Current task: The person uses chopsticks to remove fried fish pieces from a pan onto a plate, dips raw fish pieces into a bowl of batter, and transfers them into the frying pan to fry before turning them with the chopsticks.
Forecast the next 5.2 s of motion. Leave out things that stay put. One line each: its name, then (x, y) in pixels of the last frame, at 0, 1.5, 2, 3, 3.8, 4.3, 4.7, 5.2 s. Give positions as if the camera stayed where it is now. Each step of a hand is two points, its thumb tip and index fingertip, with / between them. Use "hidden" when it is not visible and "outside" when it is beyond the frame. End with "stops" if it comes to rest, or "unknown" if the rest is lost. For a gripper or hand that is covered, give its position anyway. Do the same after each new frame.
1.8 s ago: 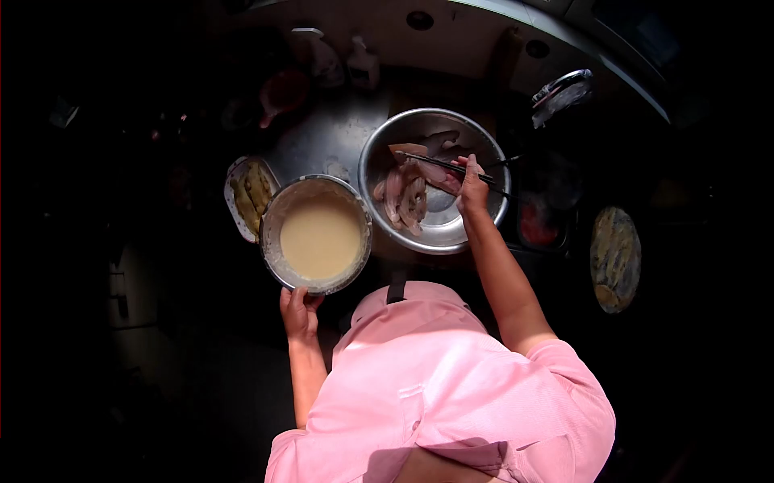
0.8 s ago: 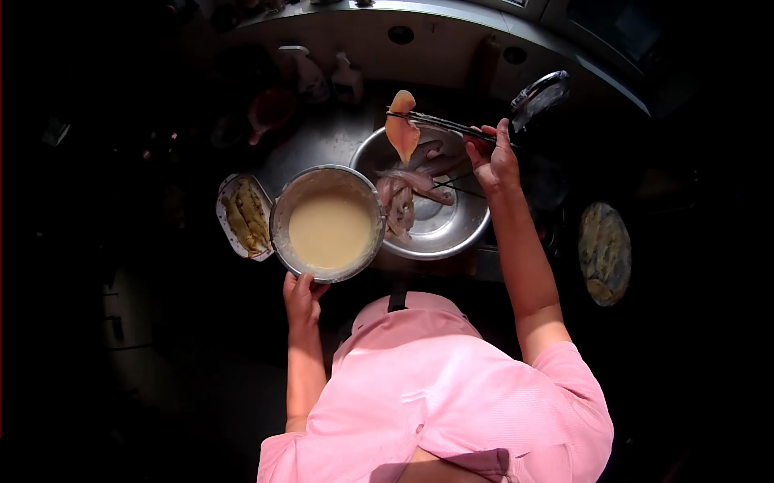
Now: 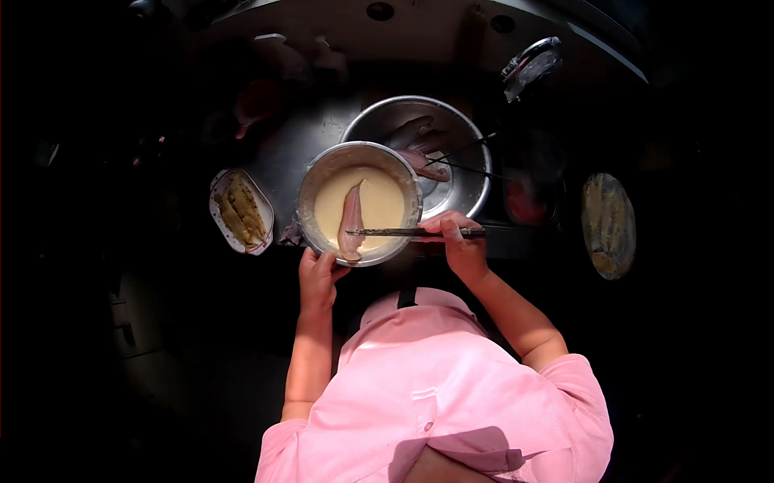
small metal bowl of batter: (359, 204) (561, 295) (557, 300) (627, 311) (652, 279) (652, 260) (655, 252) (655, 250)
batter-stained pair of chopsticks: (414, 232) (625, 346) (629, 348) (654, 367) (675, 323) (677, 277) (677, 267) (679, 282)
raw fish fillet: (352, 222) (637, 323) (637, 333) (667, 339) (668, 280) (667, 258) (681, 255) hidden
left hand: (336, 249)/(336, 241) (547, 325)/(542, 315) (543, 334)/(539, 326) (624, 331)/(622, 327) (653, 290)/(653, 285) (654, 272)/(653, 267) (655, 262)/(654, 263) (651, 289)/(648, 289)
right hand: (449, 216)/(434, 225) (628, 348)/(622, 344) (635, 354)/(626, 349) (662, 381)/(655, 376) (678, 332)/(675, 328) (677, 278)/(677, 276) (677, 268)/(677, 265) (679, 281)/(680, 278)

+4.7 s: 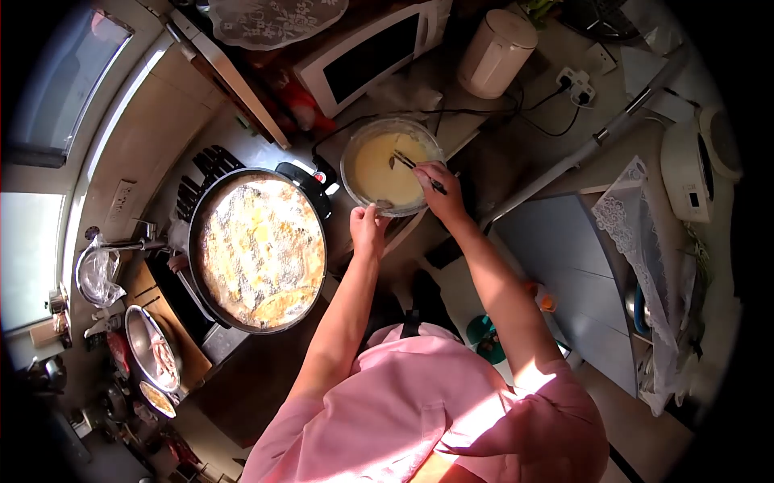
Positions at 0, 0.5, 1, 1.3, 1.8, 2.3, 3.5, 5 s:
batter-stained pair of chopsticks: (420, 173) (424, 203) (409, 200) (420, 188) (421, 194) (426, 189) (371, 224) (346, 237)
black pair of chopsticks: (154, 331) (154, 331) (154, 331) (154, 331) (154, 331) (154, 331) (154, 331) (218, 332)
left hand: (374, 206)/(372, 208) (366, 271)/(369, 268) (348, 309)/(352, 306) (340, 322)/(344, 318) (337, 328)/(340, 323) (334, 330)/(337, 325) (209, 372)/(206, 370) (191, 366)/(184, 360)
right hand: (420, 175)/(417, 170) (428, 203)/(426, 197) (416, 202)/(413, 194) (422, 196)/(419, 188) (424, 201)/(420, 194) (432, 201)/(429, 193) (355, 253)/(338, 242) (189, 364)/(189, 350)

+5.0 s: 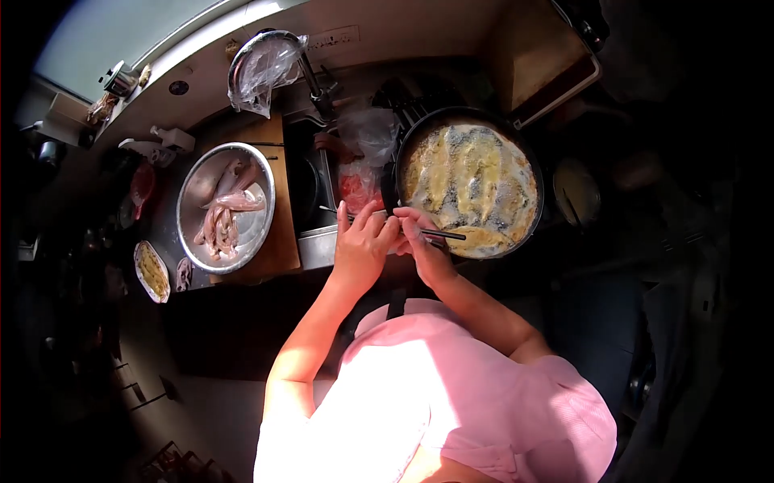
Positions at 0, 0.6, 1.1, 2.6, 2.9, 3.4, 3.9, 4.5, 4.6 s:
black pair of chopsticks: (405, 226) (428, 199) (409, 186) (534, 223) (540, 209) (508, 220) (506, 219) (540, 215) (545, 217)
oval plate with pink rim: (151, 270) (151, 270) (151, 270) (235, 255) (340, 264) (366, 275) (364, 278) (390, 272) (392, 273)
golden fried fish piece: (474, 239) (474, 239) (474, 239) (474, 239) (474, 239) (469, 238) (473, 236) (510, 235) (516, 239)
left hand: (388, 234)/(392, 220) (247, 305)/(250, 301) (170, 306)/(174, 301) (223, 321)/(231, 300) (315, 333)/(317, 310) (346, 342)/(343, 317) (345, 344)/(342, 320) (363, 333)/(360, 306) (365, 332)/(359, 303)
right hand: (405, 227)/(397, 216) (489, 196)/(471, 203) (466, 208)/(455, 207) (572, 215)/(560, 218) (558, 188)/(549, 196) (525, 195)/(516, 205) (527, 192)/(517, 201) (567, 181)/(555, 193) (576, 181)/(564, 193)

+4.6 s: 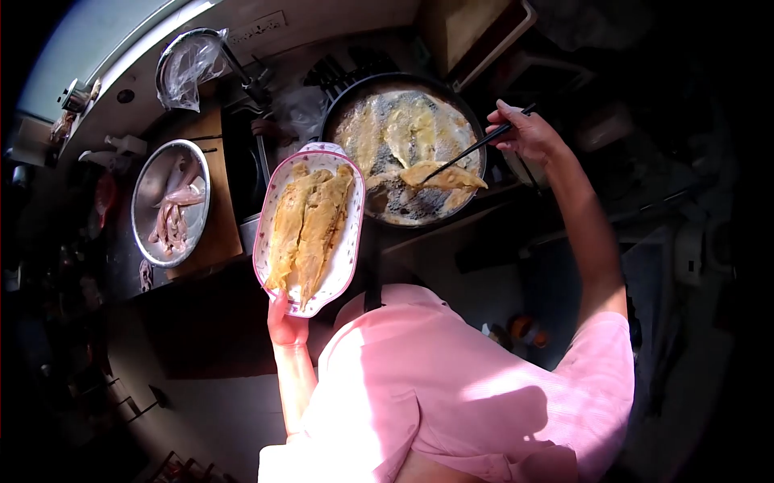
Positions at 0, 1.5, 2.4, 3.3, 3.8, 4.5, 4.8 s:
black pair of chopsticks: (474, 147) (365, 152) (358, 254) (437, 233) (458, 197) (486, 223) (494, 234)
oval plate with pink rim: (310, 229) (297, 234) (298, 235) (254, 273) (191, 306) (137, 273) (138, 257)
golden fried fish piece: (443, 176) (303, 185) (288, 241) (247, 273) (191, 317) (135, 276) (135, 259)
left hand: (285, 292)/(285, 267) (275, 284)/(282, 258) (274, 281)/(282, 257) (248, 318)/(251, 298) (201, 354)/(202, 333) (144, 297)/(147, 284) (143, 278)/(149, 267)
right hand: (503, 103)/(494, 120) (429, 119)/(403, 133) (417, 246)/(397, 245) (497, 251)/(479, 250) (512, 234)/(500, 232) (525, 242)/(511, 240) (533, 246)/(509, 237)

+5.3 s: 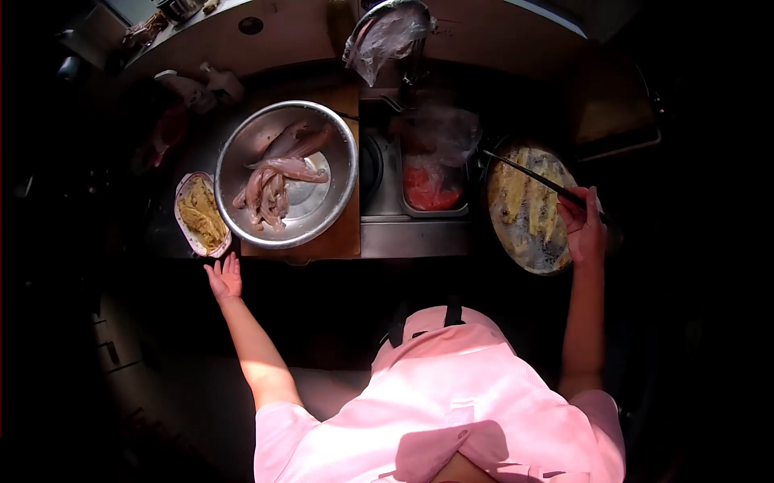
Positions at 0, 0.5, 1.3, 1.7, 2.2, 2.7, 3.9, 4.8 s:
small metal bowl of batter: (611, 235) (611, 235) (611, 235) (611, 235) (611, 231) (617, 245) (627, 260) (633, 260)
batter-stained pair of chopsticks: hidden hidden (601, 244) (601, 244) (613, 243) (619, 269) (609, 275) (615, 270)
black pair of chopsticks: (542, 180) (302, 201) (355, 205) hidden hidden hidden hidden hidden
left hand: (204, 265)/(219, 258) (303, 343)/(310, 332) (452, 293)/(451, 296) (588, 301)/(587, 300) (601, 249)/(600, 250) (607, 260)/(606, 253) (614, 280)/(612, 272) (621, 280)/(620, 272)
right hand: (591, 195)/(575, 192) (321, 231)/(317, 220) (593, 290)/(591, 285) (623, 269)/(620, 266) (641, 245)/(633, 244) (648, 274)/(641, 272) (649, 282)/(641, 283) (638, 293)/(644, 287)

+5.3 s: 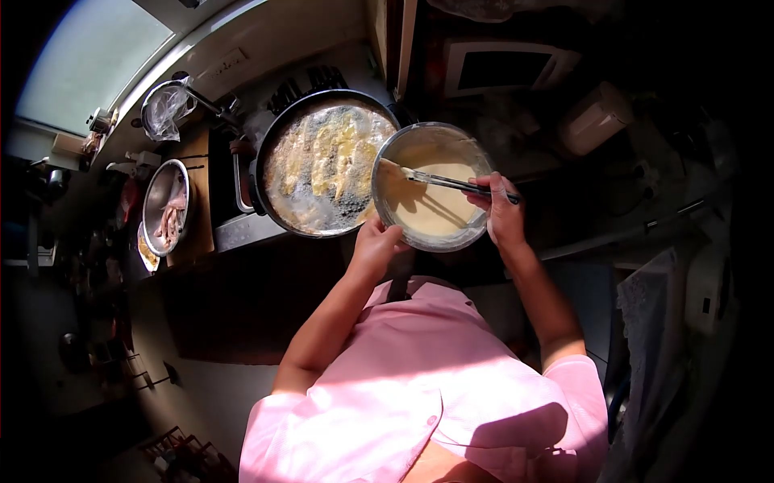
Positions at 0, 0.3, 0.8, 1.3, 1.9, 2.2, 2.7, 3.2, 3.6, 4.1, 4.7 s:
small metal bowl of batter: (433, 187) (410, 193) (363, 221) (331, 223) (337, 236) (356, 252) (328, 241) (305, 235) (288, 253) (258, 275) (261, 270)
batter-stained pair of chopsticks: (460, 186) (439, 188) (385, 243) (377, 209) (372, 235) (392, 220) (384, 216) (365, 167) (322, 151) (322, 203) (330, 166)
raw fish fillet: (403, 173) (377, 182) (312, 226) (291, 228) (301, 287) (343, 289) (304, 266) (274, 208) (228, 208) (244, 235) (250, 209)
left hand: (401, 228)/(404, 212) (374, 235)/(380, 219) (324, 263)/(331, 246) (297, 262)/(305, 249) (289, 257)/(296, 250) (305, 264)/(314, 259) (283, 267)/(291, 256) (267, 269)/(274, 259) (252, 282)/(260, 276) (233, 303)/(241, 295) (240, 306)/(246, 296)
right hand: (496, 177)/(479, 182) (477, 183)/(459, 189) (368, 288)/(362, 275) (366, 208)/(365, 216) (323, 219)/(340, 237) (351, 182)/(364, 208) (377, 167)/(375, 194) (385, 135)/(375, 163) (333, 137)/(326, 170) (336, 205)/(325, 225) (345, 155)/(336, 178)

